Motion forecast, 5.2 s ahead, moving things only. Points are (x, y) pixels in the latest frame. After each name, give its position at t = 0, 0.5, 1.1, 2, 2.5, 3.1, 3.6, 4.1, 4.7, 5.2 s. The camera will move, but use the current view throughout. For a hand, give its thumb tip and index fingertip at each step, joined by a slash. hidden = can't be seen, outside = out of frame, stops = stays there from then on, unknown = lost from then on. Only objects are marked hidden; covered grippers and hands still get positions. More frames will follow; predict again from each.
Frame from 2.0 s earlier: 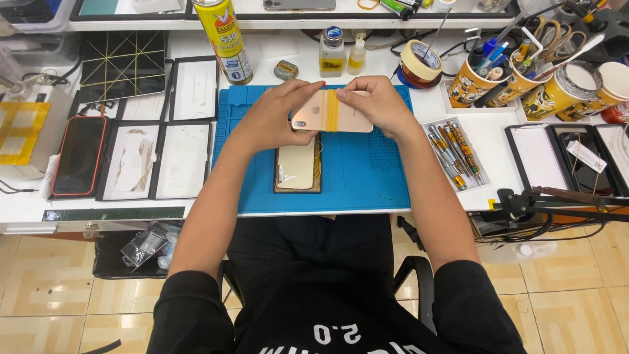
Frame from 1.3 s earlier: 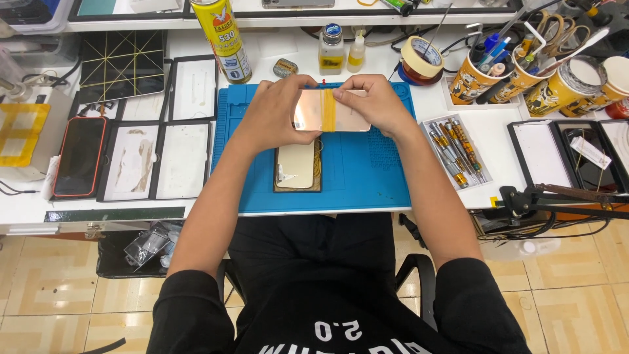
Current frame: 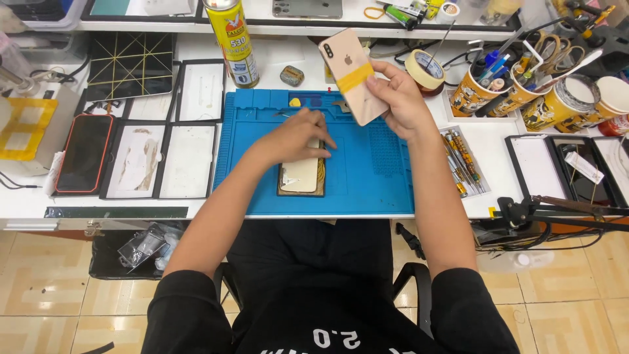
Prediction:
rose gold iPhone wrapped with yellow bands: (354, 77) (341, 105) (338, 143) (365, 95) (345, 140) (345, 107) (344, 125) stops
yellow rubber band: hidden (326, 123) (320, 102) (338, 106) (326, 110) (318, 99) hidden hidden hidden hidden
left hand: (329, 158)/(335, 148) (328, 123)/(325, 121) (323, 100)/(322, 99) (330, 109)/(314, 140) (322, 101)/(330, 112) (325, 104)/(320, 69) (318, 140)/(325, 83) (320, 143)/(326, 91) (321, 141)/(328, 81) (329, 143)/(328, 87)
right hand: (367, 80)/(362, 63) (352, 91)/(348, 91) (329, 122)/(322, 100) (371, 72)/(361, 80) (334, 121)/(327, 115) (349, 87)/(347, 77) (338, 106)/(336, 99) (338, 111)/(337, 100) (341, 107)/(342, 98) (344, 104)/(350, 103)

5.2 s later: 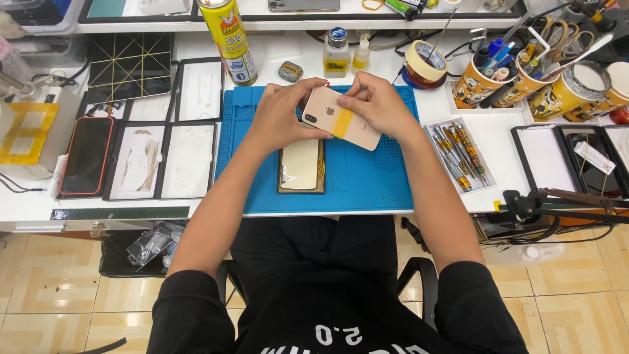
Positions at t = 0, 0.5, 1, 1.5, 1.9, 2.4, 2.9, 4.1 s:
rose gold iPhone wrapped with yellow bands: (342, 120) (341, 116) (338, 118) (340, 115) (340, 115) (355, 96) (349, 106) (349, 105)
cream iPhone with cracked back: (301, 157) (301, 157) (301, 157) (301, 157) (301, 157) (309, 154) (304, 152) (158, 154)
left hand: (327, 140)/(324, 82) (325, 140)/(325, 72) (316, 134)/(321, 77) (327, 129)/(321, 76) (325, 128)/(321, 74) (324, 146)/(297, 121) (319, 157)/(301, 128) (166, 161)/(163, 139)
right hand: (341, 99)/(348, 98) (344, 89)/(340, 91) (344, 92)/(345, 97) (342, 89)/(349, 85) (343, 88)/(350, 90) (362, 72)/(360, 77) (355, 82)/(355, 89) (354, 83)/(353, 86)

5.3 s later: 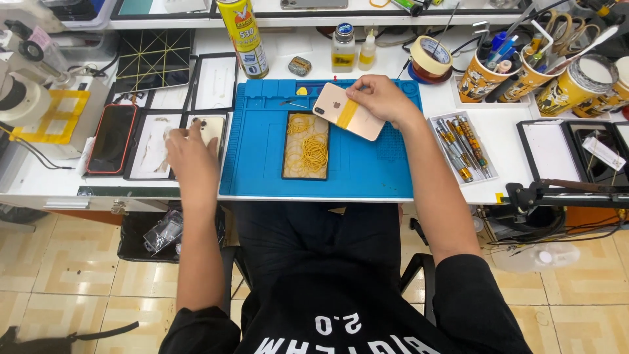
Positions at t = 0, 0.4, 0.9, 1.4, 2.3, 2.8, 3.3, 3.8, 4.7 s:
rose gold iPhone wrapped with yellow bands: (348, 113) (349, 104) (346, 96) (343, 102) (344, 104) (341, 106) (337, 122) (336, 125) (354, 92)
yellow rubber band: hidden hidden hidden (302, 132) (301, 123) (303, 110) (322, 87) (322, 90) (336, 95)
left hand: (210, 140)/(197, 124) (322, 133)/(314, 126) (311, 139)/(306, 129) (304, 131)/(305, 130) (302, 121)/(304, 122) (302, 110)/(302, 105) (318, 78)/(317, 76) (321, 83)/(321, 81) (326, 80)/(317, 112)
right hand: (351, 92)/(349, 94) (356, 83)/(353, 87) (356, 71)/(355, 78) (347, 80)/(345, 85) (347, 84)/(348, 88) (344, 85)/(344, 90) (328, 98)/(322, 95) (325, 104)/(320, 103) (355, 64)/(347, 74)

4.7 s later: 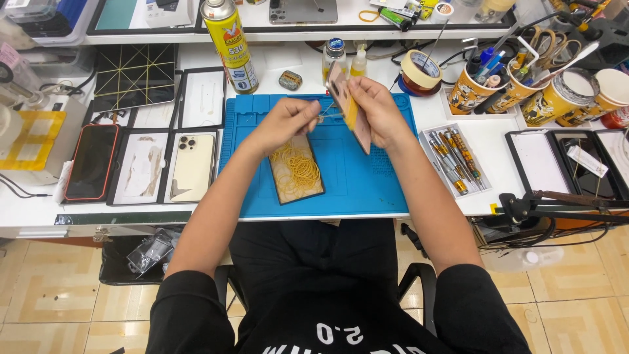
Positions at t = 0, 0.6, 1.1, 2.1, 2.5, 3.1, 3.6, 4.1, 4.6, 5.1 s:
rose gold iPhone wrapped with yellow bands: (349, 108) (343, 147) (342, 124) (340, 107) (337, 121) (335, 128) (336, 128) (336, 95) stops
left hand: (322, 98)/(313, 130) (326, 116)/(328, 118) (316, 99)/(316, 82) (318, 113)/(321, 78) (318, 131)/(320, 80) (316, 141)/(322, 88) (319, 140)/(323, 90) (313, 95)/(314, 87) (312, 97)/(316, 89) (312, 98)/(317, 91)
right hand: (349, 81)/(342, 90) (328, 127)/(324, 122) (340, 102)/(339, 98) (348, 82)/(350, 81) (338, 98)/(341, 97) (332, 108)/(334, 103) (336, 106)/(343, 107) (349, 82)/(349, 79) stops

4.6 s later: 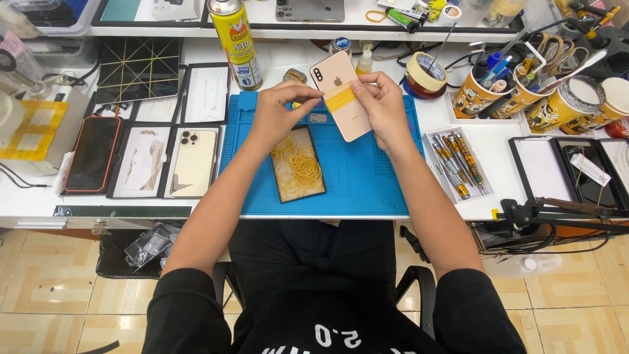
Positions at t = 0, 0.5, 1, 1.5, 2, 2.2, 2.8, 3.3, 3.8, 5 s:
rose gold iPhone wrapped with yellow bands: (341, 97) (341, 98) (342, 98) (343, 96) (343, 95) (341, 94) (341, 94) (341, 96) (344, 103) (343, 111)
yellow rubber band: hidden hidden hidden hidden hidden hidden hidden hidden (307, 161) (312, 138)
left hand: (317, 98)/(321, 90) (316, 99)/(322, 91) (320, 104)/(326, 97) (320, 102)/(324, 96) (321, 103)/(326, 96) (319, 101)/(324, 95) (320, 102)/(324, 95) (320, 104)/(323, 97) (307, 163)/(306, 156) (305, 132)/(308, 133)

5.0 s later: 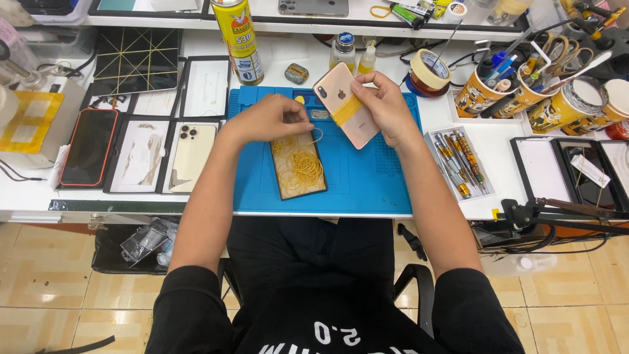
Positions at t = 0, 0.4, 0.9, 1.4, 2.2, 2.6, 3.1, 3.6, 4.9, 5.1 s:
rose gold iPhone wrapped with yellow bands: (347, 107) (340, 131) (338, 137) (364, 99) (344, 110) (344, 114) (341, 124) (338, 125) (344, 91) (342, 93)
yellow rubber band: (314, 135) (309, 103) (321, 101) (340, 102) hidden hidden hidden hidden hidden hidden
left hand: (308, 128)/(311, 130) (307, 96)/(309, 93) (318, 92)/(317, 94) (327, 97)/(317, 128) (335, 113)/(339, 86) (323, 118)/(326, 74) (330, 143)/(331, 83) (330, 149)/(331, 85) (324, 99)/(325, 94) (322, 99)/(324, 93)
right hand: (355, 84)/(353, 83) (337, 109)/(334, 106) (330, 116)/(326, 113) (370, 79)/(362, 79) (351, 85)/(349, 78) (349, 92)/(347, 85) (342, 104)/(343, 99) (341, 104)/(342, 102) (360, 76)/(366, 72) (356, 78)/(363, 70)

